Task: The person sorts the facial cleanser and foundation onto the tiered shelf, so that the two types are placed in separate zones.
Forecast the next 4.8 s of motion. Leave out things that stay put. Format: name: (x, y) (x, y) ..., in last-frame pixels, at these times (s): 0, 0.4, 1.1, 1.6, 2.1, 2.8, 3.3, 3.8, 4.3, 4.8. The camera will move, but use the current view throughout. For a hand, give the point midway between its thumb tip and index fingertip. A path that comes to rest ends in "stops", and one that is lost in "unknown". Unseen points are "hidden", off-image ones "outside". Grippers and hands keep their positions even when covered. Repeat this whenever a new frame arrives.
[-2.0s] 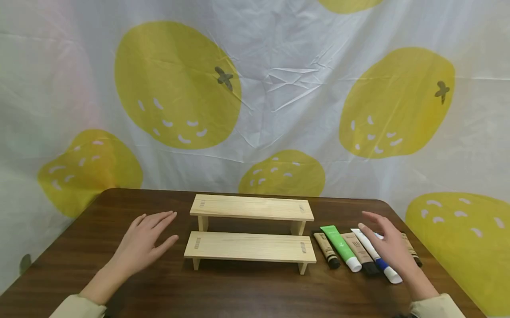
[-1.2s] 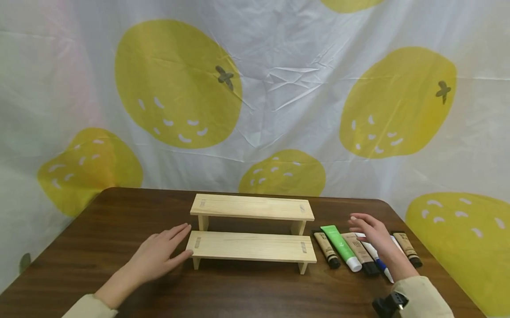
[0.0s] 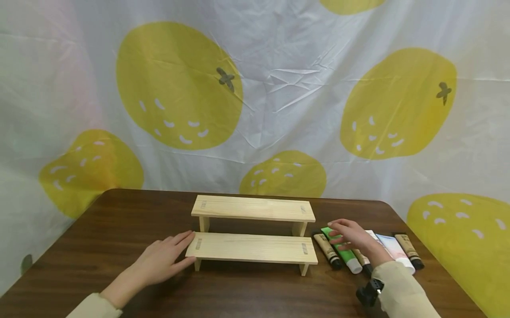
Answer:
small tan foundation tube with black cap: (328, 250) (328, 250) (325, 250) (324, 251) (324, 253) (327, 254) (329, 252) (327, 248) (332, 235) (334, 218)
right hand: (327, 221) (325, 228) (319, 233) (317, 232) (317, 233) (321, 229) (325, 226) (328, 225) (334, 216) (334, 200)

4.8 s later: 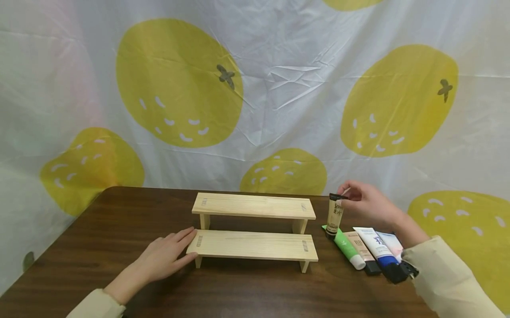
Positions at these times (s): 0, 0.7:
small tan foundation tube with black cap: (335, 216) (324, 197)
right hand: (335, 197) (325, 178)

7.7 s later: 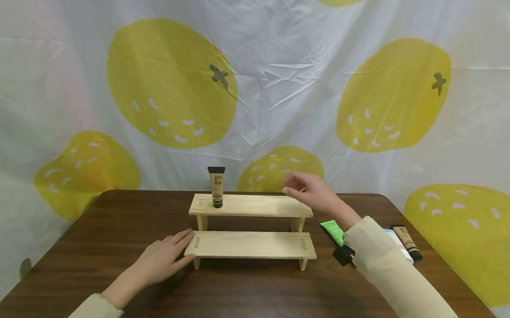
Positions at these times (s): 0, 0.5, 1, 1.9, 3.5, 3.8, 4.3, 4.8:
right hand: (284, 187) (304, 191) (323, 197) (347, 212) (352, 224) (350, 227) (347, 228) (344, 228)

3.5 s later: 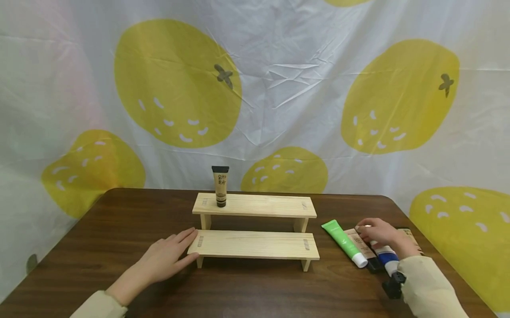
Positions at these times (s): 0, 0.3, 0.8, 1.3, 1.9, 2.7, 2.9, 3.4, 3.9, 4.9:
beige BB cream tube with black cap: (363, 248) (362, 248) (359, 248) (358, 248) (356, 247) (357, 244) (357, 244) (357, 244) (355, 240) (346, 217)
right hand: (355, 225) (353, 228) (350, 230) (347, 229) (349, 226) (351, 219) (351, 218) (352, 218) (352, 215) (345, 193)

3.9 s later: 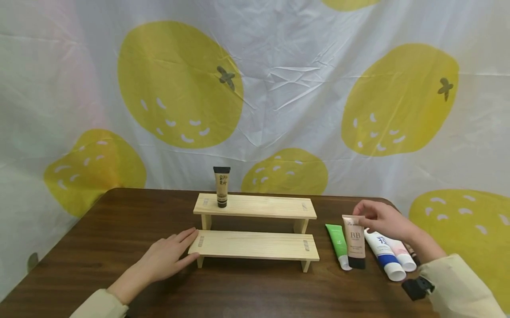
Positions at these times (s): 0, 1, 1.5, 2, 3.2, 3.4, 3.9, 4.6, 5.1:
beige BB cream tube with black cap: (355, 241) (347, 219) (341, 208) (335, 195) (300, 184) (295, 183) (281, 184) (269, 183) (263, 185)
right hand: (352, 216) (345, 195) (340, 184) (335, 173) (303, 164) (297, 164) (285, 164) (275, 164) (270, 166)

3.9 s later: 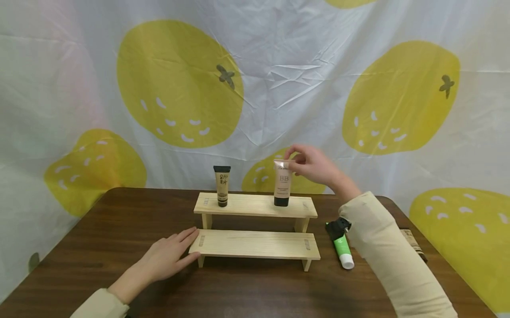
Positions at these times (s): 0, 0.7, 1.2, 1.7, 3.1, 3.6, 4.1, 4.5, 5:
beige BB cream tube with black cap: (282, 183) (270, 183) (263, 184) stops
right hand: (286, 163) (276, 163) (270, 166) (268, 166) (289, 170) (302, 179) (316, 189) (330, 201) (344, 210)

